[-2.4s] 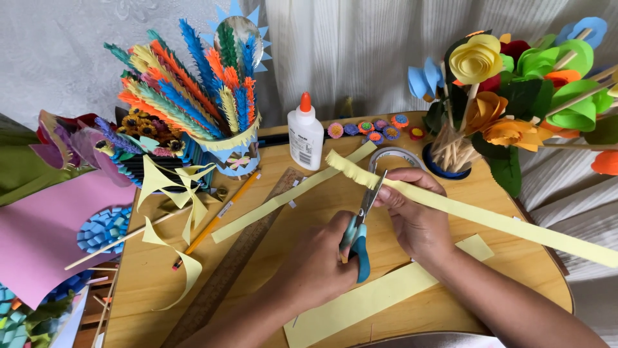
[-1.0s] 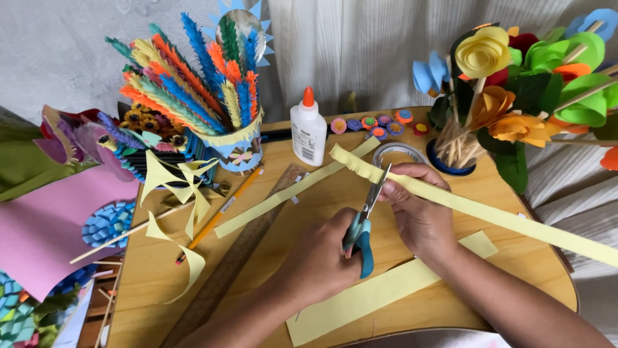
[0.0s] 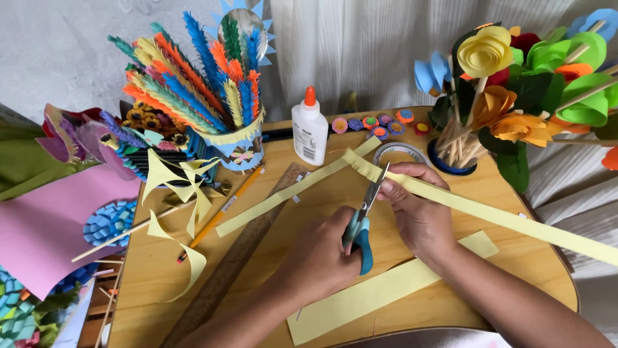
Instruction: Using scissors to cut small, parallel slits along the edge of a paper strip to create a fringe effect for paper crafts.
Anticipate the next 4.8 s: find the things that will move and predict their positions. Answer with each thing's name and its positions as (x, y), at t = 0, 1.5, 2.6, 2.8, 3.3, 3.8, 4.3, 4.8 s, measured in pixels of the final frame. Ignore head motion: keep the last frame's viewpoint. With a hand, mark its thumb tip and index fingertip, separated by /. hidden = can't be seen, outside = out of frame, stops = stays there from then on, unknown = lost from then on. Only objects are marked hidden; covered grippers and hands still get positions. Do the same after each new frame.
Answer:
left hand: (351, 249)/(354, 240) (352, 248)/(356, 237) (359, 257)/(364, 224) (359, 257)/(365, 228) (358, 257)/(363, 227) (360, 258)/(366, 227) (359, 259)/(365, 237) (357, 257)/(361, 235)
right hand: (386, 184)/(392, 170) (387, 186)/(393, 170) (402, 187)/(409, 181) (401, 189)/(408, 183) (399, 190)/(407, 183) (400, 189)/(406, 183) (393, 192)/(400, 181) (390, 193)/(397, 182)

